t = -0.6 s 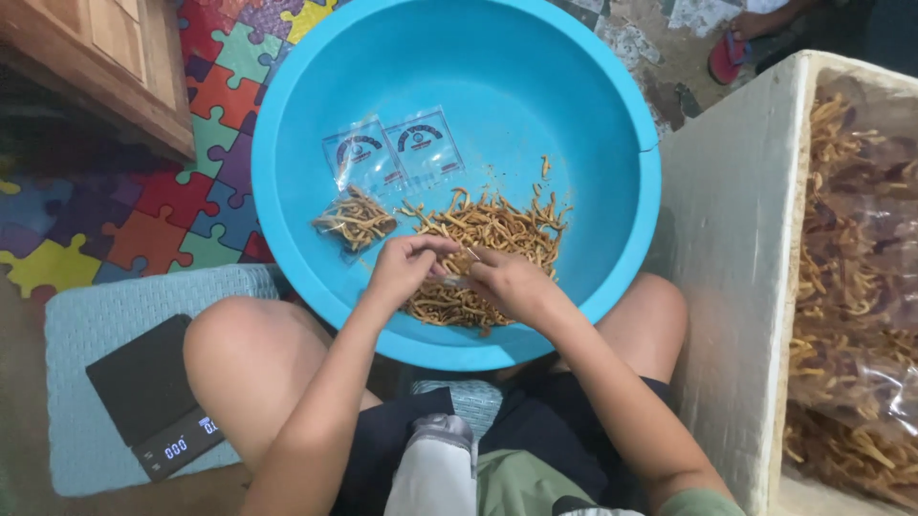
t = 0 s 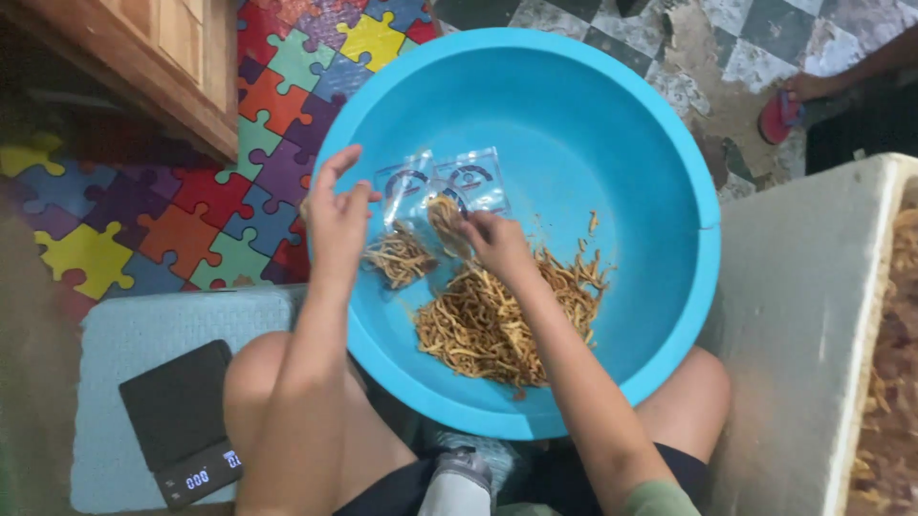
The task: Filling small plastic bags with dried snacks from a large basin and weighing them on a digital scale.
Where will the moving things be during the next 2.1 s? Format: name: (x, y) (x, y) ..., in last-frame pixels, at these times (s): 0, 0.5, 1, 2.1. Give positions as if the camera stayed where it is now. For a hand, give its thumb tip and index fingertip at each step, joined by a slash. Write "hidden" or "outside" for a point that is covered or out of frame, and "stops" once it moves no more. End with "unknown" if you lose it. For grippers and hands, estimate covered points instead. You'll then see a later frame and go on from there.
small clear bag filled with snacks: (448, 225) (431, 212) stops
empty clear printed plastic bag: (472, 181) (481, 170) (493, 196) (517, 312)
left hand: (361, 188)/(357, 150) (392, 160)/(389, 122) (425, 187)/(426, 155) (494, 329)/(501, 337)
right hand: (458, 230)/(465, 237) (472, 195)/(485, 198) (520, 200)/(530, 201) (544, 329)/(556, 346)

